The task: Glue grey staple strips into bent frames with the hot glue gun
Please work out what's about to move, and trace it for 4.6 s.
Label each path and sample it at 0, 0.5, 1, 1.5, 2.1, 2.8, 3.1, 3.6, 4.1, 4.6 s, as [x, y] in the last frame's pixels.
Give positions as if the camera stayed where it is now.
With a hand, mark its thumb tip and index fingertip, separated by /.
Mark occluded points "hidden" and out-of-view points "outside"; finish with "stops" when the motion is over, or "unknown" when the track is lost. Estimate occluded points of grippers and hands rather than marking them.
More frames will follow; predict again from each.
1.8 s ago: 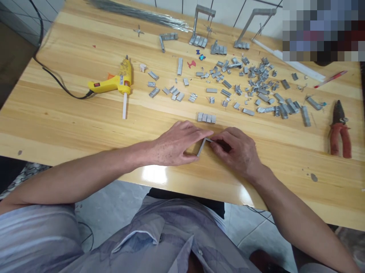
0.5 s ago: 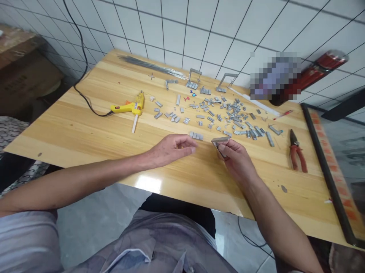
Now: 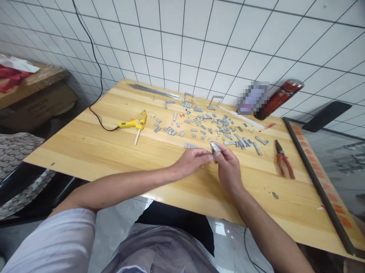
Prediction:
L-shaped grey staple frame: [214, 149] [210, 149] [211, 146] [210, 148] [210, 150] [210, 160] [210, 162] [211, 163] [195, 135] [188, 146]
left hand: [216, 157]/[213, 161] [209, 155]/[207, 158] [213, 158]/[209, 157] [208, 157]/[203, 160] [205, 155]/[200, 156] [201, 159]/[199, 160] [201, 160]/[199, 161] [203, 162]/[200, 162] [190, 144]/[184, 148] [183, 152]/[178, 154]
right hand: [213, 151]/[211, 144] [212, 153]/[210, 153] [209, 154]/[213, 153] [205, 155]/[209, 155] [211, 154]/[214, 158] [211, 161]/[211, 159] [211, 163]/[210, 161] [210, 164]/[209, 161] [217, 152]/[219, 146] [216, 151]/[217, 147]

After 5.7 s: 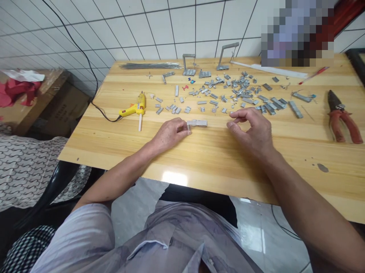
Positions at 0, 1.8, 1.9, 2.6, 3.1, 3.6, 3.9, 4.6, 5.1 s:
L-shaped grey staple frame: [195, 124] [206, 134] [207, 135] [224, 125] [218, 131] [206, 141] stops
left hand: [190, 132]/[183, 135] [208, 150]/[198, 149] [208, 151]/[198, 151] [204, 149]/[206, 148] [201, 143]/[202, 146] [201, 146]/[207, 146] [199, 149]/[206, 148] stops
right hand: [230, 122]/[230, 119] [215, 133]/[215, 130] [214, 134]/[214, 132] [232, 123]/[231, 126] [226, 128]/[224, 130] [211, 137]/[210, 139] [210, 137]/[208, 136] [220, 129]/[217, 128] [220, 128]/[217, 129]

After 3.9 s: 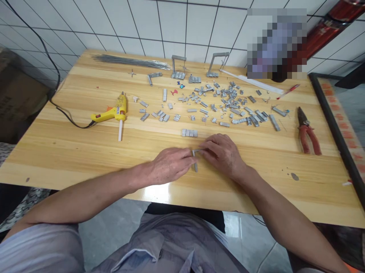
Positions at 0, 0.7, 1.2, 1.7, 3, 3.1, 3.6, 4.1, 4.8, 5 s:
L-shaped grey staple frame: [195, 155] [196, 154] [196, 153] [187, 149] [180, 141] [179, 141] [182, 149] [185, 156] stops
short grey staple strip: [204, 118] [204, 118] [204, 118] [204, 118] [204, 117] [204, 118] [189, 146] stops
left hand: [190, 163]/[196, 161] [190, 162]/[195, 163] [191, 162]/[196, 162] [187, 158]/[191, 157] [190, 156]/[187, 158] [190, 156]/[187, 158] [189, 153]/[190, 143] [183, 148]/[183, 146] [186, 145]/[186, 148] [188, 145]/[186, 149]
right hand: [201, 150]/[199, 148] [211, 141]/[208, 140] [211, 141]/[208, 141] [213, 140]/[209, 141] [205, 118]/[203, 119] [206, 118]/[204, 120] [191, 148]/[188, 145] [189, 147]/[185, 142] [188, 146]/[189, 144] [190, 145]/[190, 145]

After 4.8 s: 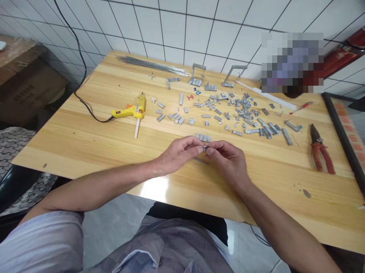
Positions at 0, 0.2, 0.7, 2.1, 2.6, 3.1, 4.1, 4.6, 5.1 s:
short grey staple strip: [205, 148] [206, 149] [206, 148] [199, 140] [196, 138] [202, 144] [213, 143] [217, 141] [213, 141]
left hand: [205, 148]/[203, 151] [206, 149]/[202, 152] [202, 150]/[198, 153] [199, 140]/[194, 145] [198, 139]/[194, 142] [200, 145]/[197, 149] [208, 144]/[202, 150] [214, 143]/[205, 149] [209, 146]/[200, 151]
right hand: [206, 150]/[206, 149] [208, 149]/[206, 149] [208, 151]/[208, 149] [229, 141]/[227, 150] [225, 130]/[231, 138] [203, 145]/[201, 145] [212, 143]/[209, 144] [216, 141]/[214, 142] [213, 145]/[211, 145]

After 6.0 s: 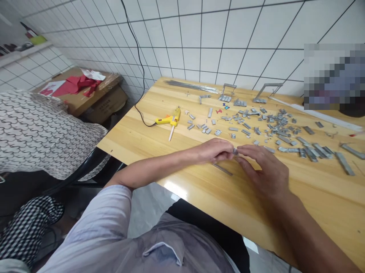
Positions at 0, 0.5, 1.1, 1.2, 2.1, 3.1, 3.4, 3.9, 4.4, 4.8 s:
short grey staple strip: [235, 152] [243, 150] [251, 143] [253, 144] [253, 143] [249, 144] stops
yellow hot glue gun: [172, 120] [173, 118] [186, 119] [197, 128] [220, 156] stops
left hand: [234, 151]/[228, 157] [168, 120]/[170, 114] [182, 125]/[183, 117] [192, 131]/[195, 123] [217, 158]/[223, 147] [215, 158]/[225, 151] [214, 159]/[224, 152] stops
right hand: [239, 157]/[234, 153] [245, 151]/[246, 150] [254, 145]/[254, 146] [255, 145]/[254, 145] [254, 145]/[258, 144] [251, 146]/[253, 145] stops

